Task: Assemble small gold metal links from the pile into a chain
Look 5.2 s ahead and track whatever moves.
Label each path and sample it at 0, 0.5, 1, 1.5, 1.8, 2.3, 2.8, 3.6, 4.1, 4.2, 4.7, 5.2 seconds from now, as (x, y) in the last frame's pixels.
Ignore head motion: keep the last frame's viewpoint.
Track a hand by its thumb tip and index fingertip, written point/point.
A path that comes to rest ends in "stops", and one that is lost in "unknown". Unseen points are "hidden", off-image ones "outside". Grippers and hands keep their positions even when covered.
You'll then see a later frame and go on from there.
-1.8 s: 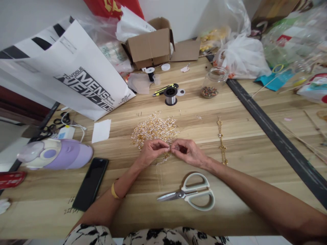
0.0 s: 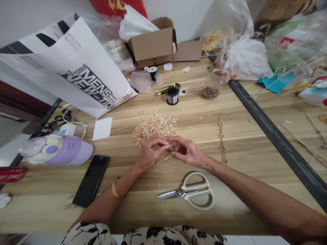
left hand: (170, 147)/(170, 148) (171, 149)/(173, 150) (168, 146)/(169, 147) (159, 138)/(160, 139) (156, 136)/(155, 137) (156, 137)/(155, 139) (156, 139)/(155, 140) (157, 139)/(156, 139) (160, 141)/(159, 142) (161, 141)/(160, 143) (166, 145)/(165, 146) (171, 149)/(171, 151)
right hand: (172, 154)/(167, 142) (171, 152)/(172, 150) (171, 152)/(173, 152) (172, 153)/(173, 152) (173, 153)/(173, 152) (175, 150)/(173, 146) (176, 150)/(170, 147) (175, 147)/(172, 148) (173, 150)/(173, 152) (174, 150)/(173, 152) (175, 148)/(175, 151) (180, 134)/(181, 135)

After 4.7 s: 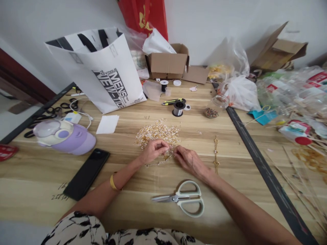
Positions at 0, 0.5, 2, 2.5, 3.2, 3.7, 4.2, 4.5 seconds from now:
left hand: (171, 150)/(169, 151) (174, 154)/(173, 156) (172, 155)/(172, 156) (172, 153)/(171, 154) (169, 148)/(172, 149) (171, 151)/(180, 150) (169, 155)/(167, 156) (164, 160)/(164, 162)
right hand: (176, 155)/(176, 157) (183, 142)/(183, 143) (174, 155)/(173, 151) (171, 155)/(171, 154) (172, 155)/(171, 157) (174, 159)/(170, 159) (173, 157)/(173, 158) (175, 156)/(174, 157)

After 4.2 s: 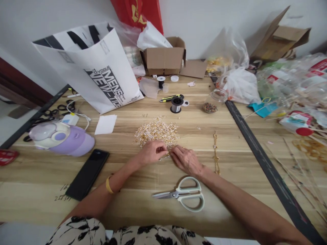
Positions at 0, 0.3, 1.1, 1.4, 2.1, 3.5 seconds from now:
partly assembled gold link chain: (167, 156) (168, 155) (165, 161) (165, 162) (168, 160) (163, 163)
left hand: (168, 152)/(166, 153) (164, 157)/(163, 159) (158, 165)/(158, 168) (164, 160)/(163, 160) (168, 159)/(166, 161) (164, 151)/(165, 153)

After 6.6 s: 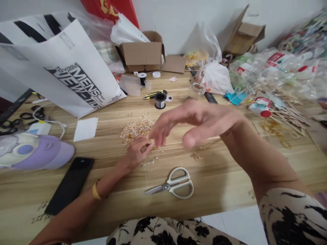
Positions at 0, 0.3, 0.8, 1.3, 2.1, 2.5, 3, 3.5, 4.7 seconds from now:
long gold chain with clover charms: (197, 156) (215, 127) (192, 129) (191, 133) (188, 102) (186, 129) (192, 138) (195, 143) (192, 138)
right hand: (178, 150)/(151, 141) (200, 45)/(162, 63) (183, 91)/(175, 90) (187, 129)/(184, 129) (200, 89)/(201, 88) (202, 132)/(202, 132) (207, 159)/(207, 161) (190, 126)/(184, 125) (198, 125)/(196, 124)

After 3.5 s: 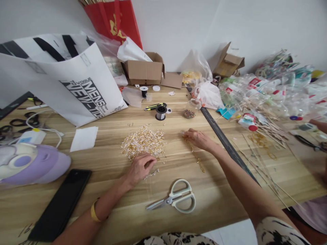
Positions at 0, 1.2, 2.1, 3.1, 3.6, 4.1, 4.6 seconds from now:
long gold chain with clover charms: (195, 154) (193, 150) (210, 150) (190, 142) (191, 144) (191, 146) (194, 147)
right hand: (190, 138)/(184, 137) (198, 137)/(196, 136) (225, 142)/(225, 140) (191, 138)/(191, 136) (199, 151)/(199, 152) (201, 153)/(200, 152) (205, 156)/(203, 156)

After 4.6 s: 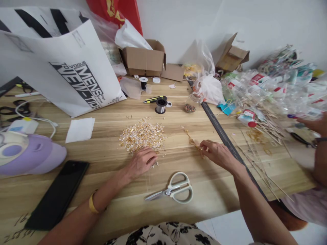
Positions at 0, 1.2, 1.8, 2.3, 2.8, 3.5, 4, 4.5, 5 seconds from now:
long gold chain with clover charms: (193, 142) (190, 144) (189, 144) (190, 145) (190, 144) (192, 145) (198, 141) (204, 119) (192, 101)
right hand: (204, 150)/(202, 150) (203, 152)/(204, 154) (200, 155)/(200, 153) (200, 154)/(199, 154) (197, 152)/(196, 153) (212, 147)/(209, 149) (221, 134)/(217, 134) (229, 101)/(223, 103) (210, 80)/(205, 80)

